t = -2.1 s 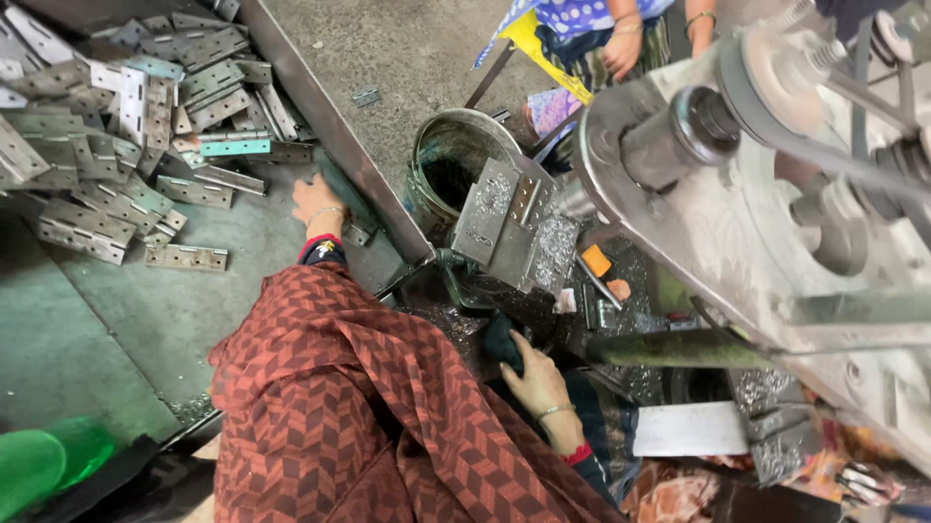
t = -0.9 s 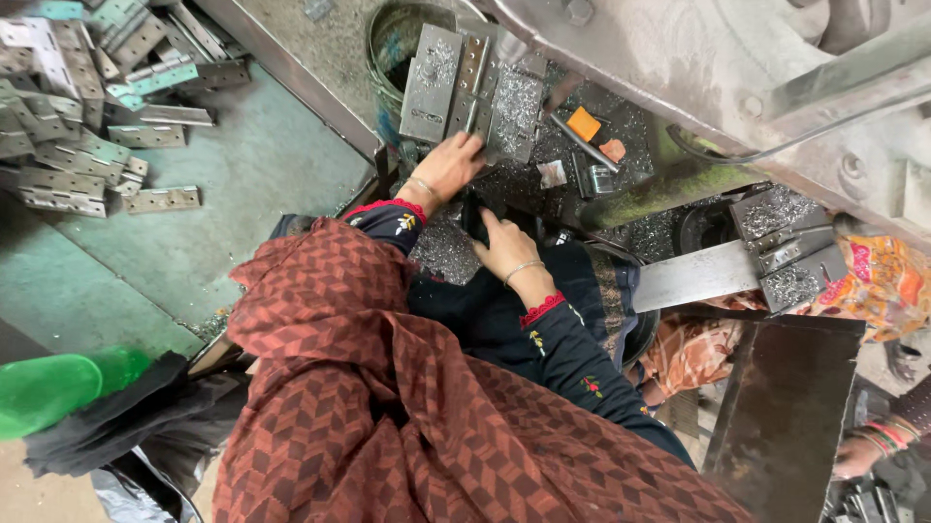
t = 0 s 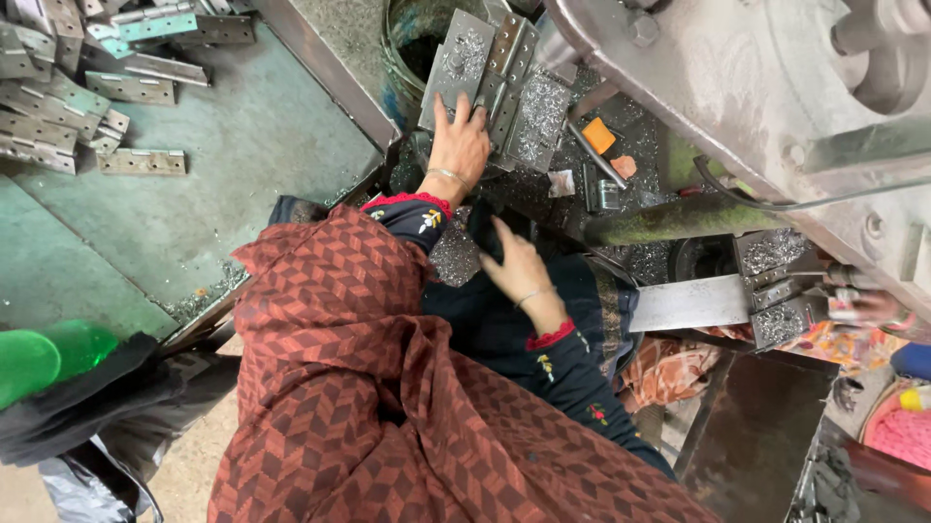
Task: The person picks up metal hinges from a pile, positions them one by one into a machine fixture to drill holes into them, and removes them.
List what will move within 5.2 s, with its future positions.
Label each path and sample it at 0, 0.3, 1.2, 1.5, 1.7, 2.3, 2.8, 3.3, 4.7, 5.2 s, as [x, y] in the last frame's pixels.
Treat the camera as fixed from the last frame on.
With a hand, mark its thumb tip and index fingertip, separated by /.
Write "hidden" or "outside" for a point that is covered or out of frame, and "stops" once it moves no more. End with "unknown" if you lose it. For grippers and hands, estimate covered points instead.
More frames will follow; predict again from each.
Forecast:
black lever handle: [484, 228] [477, 237] [480, 238] [468, 261] [477, 241] [477, 256] [478, 215] [485, 212] [498, 236] [486, 240]
brownish metal hinge: [509, 58] [506, 51] [504, 36] hidden hidden hidden hidden hidden hidden hidden
stack of dark metal hinges: [492, 116] [493, 110] [495, 94] [495, 94] [498, 90] [510, 82] [472, 136] [482, 138] [505, 128] [502, 108]
left hand: [484, 140]/[475, 132] [483, 139]/[474, 130] [479, 128]/[478, 116] [480, 126]/[477, 114] [482, 139]/[475, 125] [486, 123]/[482, 107] [459, 177]/[451, 169] [470, 142]/[471, 129] [495, 141]/[489, 130] [488, 145]/[484, 132]
right hand: [480, 253]/[495, 211] [475, 273]/[488, 229] [479, 266]/[490, 223] [467, 297]/[478, 248] [475, 271]/[488, 225] [474, 283]/[485, 237] [478, 245]/[487, 202] [483, 243]/[496, 205] [495, 282]/[507, 231] [486, 286]/[501, 231]

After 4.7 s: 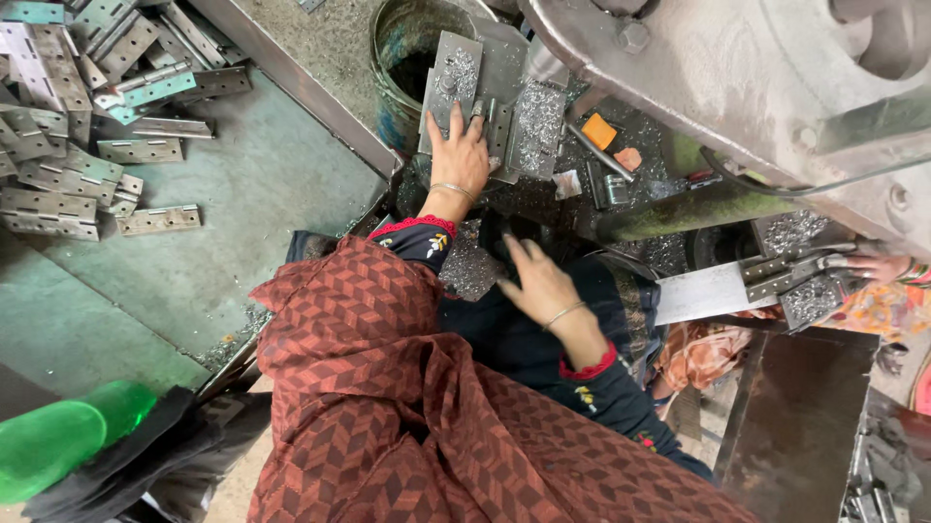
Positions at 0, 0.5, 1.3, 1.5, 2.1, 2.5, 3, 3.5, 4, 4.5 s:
black lever handle: [498, 240] [488, 244] [481, 256] [484, 259] [485, 257] [485, 252] [481, 250] [485, 241] stops
stack of dark metal hinges: [493, 131] [488, 112] [488, 95] [490, 93] [493, 73] [480, 95] stops
steel hinges with holes: [159, 219] [159, 219] [159, 219] [159, 219] [159, 219] [159, 219] [166, 239] [196, 255] [228, 243] [263, 179]
left hand: [484, 146]/[477, 135] [478, 150]/[473, 138] [479, 129]/[476, 120] [474, 134]/[472, 122] [482, 126]/[474, 112] [315, 141]/[298, 132] [186, 233]/[186, 228] [183, 268]/[196, 242] [228, 227]/[214, 207] [253, 164]/[244, 127]
right hand: [500, 285]/[506, 233] [493, 289]/[501, 233] [487, 296]/[494, 246] [489, 297]/[496, 246] [490, 295]/[496, 248] [488, 274]/[490, 233] [490, 273]/[491, 229] [492, 272]/[497, 226] [483, 277]/[489, 231] [484, 281]/[490, 233]

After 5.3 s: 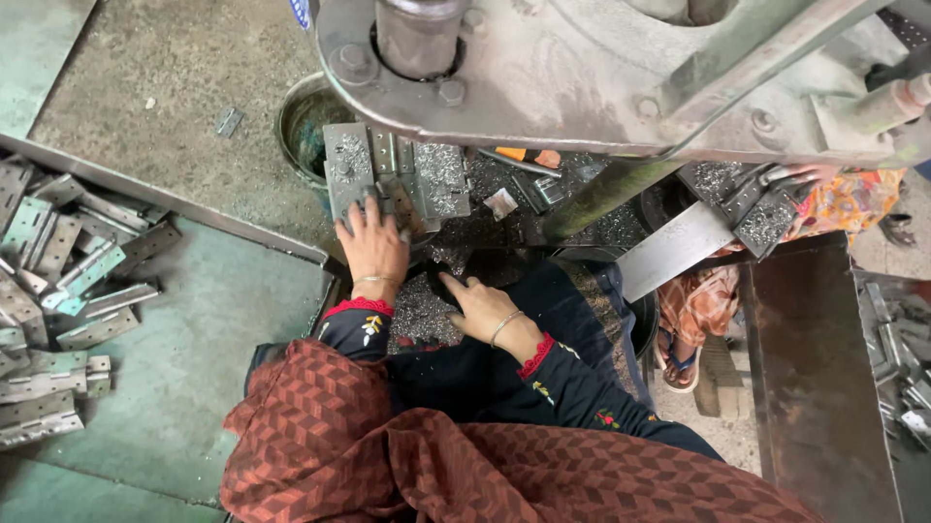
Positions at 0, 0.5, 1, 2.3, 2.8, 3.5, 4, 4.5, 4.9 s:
black lever handle: [441, 282] [446, 278] [450, 288] [455, 301] [450, 296] [447, 298] [452, 271] stops
stack of dark metal hinges: [393, 154] [401, 133] [402, 122] hidden hidden hidden hidden hidden hidden
steel hinges with holes: [397, 208] [403, 190] [403, 184] [402, 163] [399, 147] [390, 146] [408, 202] [404, 216] [430, 196]
left hand: [403, 235]/[385, 217] [414, 227]/[402, 217] [407, 214]/[403, 210] [410, 201]/[404, 191] [410, 187]/[400, 174] [412, 189]/[401, 174] [420, 240]/[415, 237] [412, 218]/[405, 210] [399, 202]/[387, 184]
right hand: [452, 319]/[443, 272] [457, 314]/[449, 269] [462, 319]/[454, 272] [461, 330]/[454, 285] [462, 325]/[453, 281] [460, 328]/[454, 286] [461, 296]/[455, 257] [465, 268]/[467, 232] [467, 200]/[470, 185]

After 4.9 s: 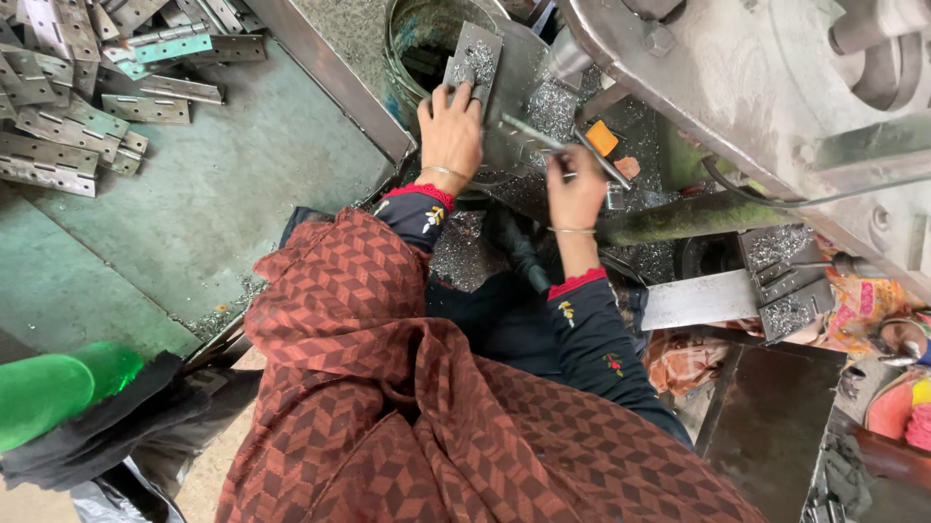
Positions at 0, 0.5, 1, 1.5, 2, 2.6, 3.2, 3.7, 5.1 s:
steel hinges with holes: [529, 137] [505, 117] [512, 105] [512, 96] [515, 91] [513, 77] stops
left hand: [487, 131]/[483, 107] [494, 146]/[489, 137] [493, 137]/[488, 128] [497, 127]/[490, 121] [496, 122]/[492, 113] [495, 131]/[487, 118] [484, 109]/[480, 97] [176, 160]/[158, 156] [286, 199]/[280, 189]
right hand: [550, 160]/[560, 146] [509, 238]/[521, 200] [497, 258]/[526, 210] [512, 246]/[544, 205] [517, 253]/[542, 217] [531, 247]/[550, 212] [528, 256]/[548, 223] [536, 242]/[550, 210] [534, 235]/[540, 203]

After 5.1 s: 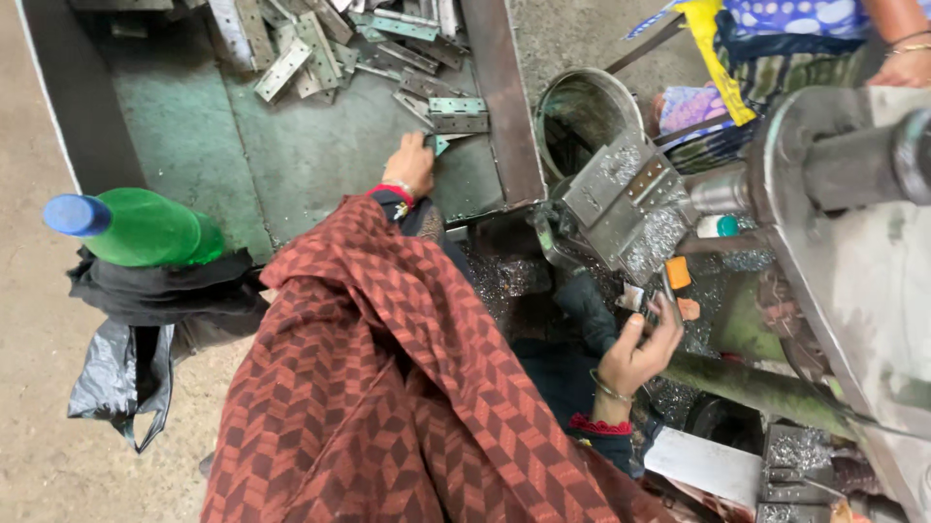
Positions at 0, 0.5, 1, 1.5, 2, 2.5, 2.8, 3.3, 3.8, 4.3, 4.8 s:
black lever handle: [580, 298] [580, 298] [596, 303] [585, 307] [560, 312] [551, 317] [542, 318] [560, 310] [554, 298] [561, 293] [556, 308]
steel hinges with holes: [652, 182] [652, 182] [652, 182] [672, 183] [679, 176] [681, 167] hidden hidden hidden hidden hidden
stack of gray and teal hinges: [435, 144] [529, 153] [636, 227] [636, 221] [644, 210] [649, 202] [655, 196] [663, 192] [663, 181] stops
left hand: [425, 175]/[425, 164] [506, 143]/[516, 115] [623, 237]/[627, 225] [612, 237]/[609, 231] [614, 235]/[613, 226] [619, 223]/[618, 214] [626, 216]/[627, 206] [626, 221]/[629, 205] [622, 206]/[621, 191] [625, 201]/[625, 184] [630, 207]/[630, 191]
right hand: [642, 319]/[663, 297] [637, 315]/[660, 298] [630, 312]/[655, 292] [604, 314]/[639, 291] [561, 332]/[605, 313] [549, 334]/[590, 316] [539, 339]/[574, 315] [556, 329]/[590, 300] [552, 330]/[593, 297] [552, 334]/[594, 299] [543, 342]/[588, 304]

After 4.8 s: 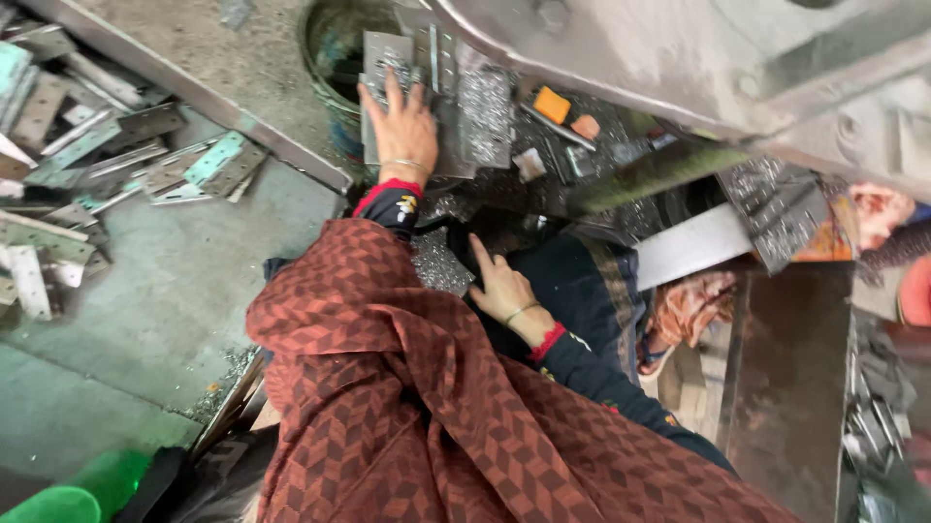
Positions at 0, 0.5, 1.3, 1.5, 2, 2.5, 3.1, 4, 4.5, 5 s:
black lever handle: [464, 245] [456, 251] [472, 249] [469, 237] [467, 230] [477, 227] [474, 221] [478, 234] [478, 235] [483, 240]
stack of gray and teal hinges: [433, 65] [439, 57] [448, 78] [442, 99] [442, 148] [484, 135] [447, 119] [444, 115] [446, 101] [447, 88]
left hand: [431, 117]/[421, 102] [434, 118]/[427, 102] [437, 124]/[427, 108] [438, 147]/[428, 136] [433, 184]/[428, 164] [448, 138]/[449, 128] [448, 157]/[442, 145] [453, 161]/[442, 152] [444, 143]/[436, 131] [443, 127]/[437, 118]
right hand: [471, 288]/[474, 227] [473, 289]/[471, 241] [478, 287]/[486, 229] [478, 276]/[482, 221] [473, 267]/[481, 213] [500, 171]/[512, 141] [473, 191]/[468, 165] [489, 267]/[491, 218] stops

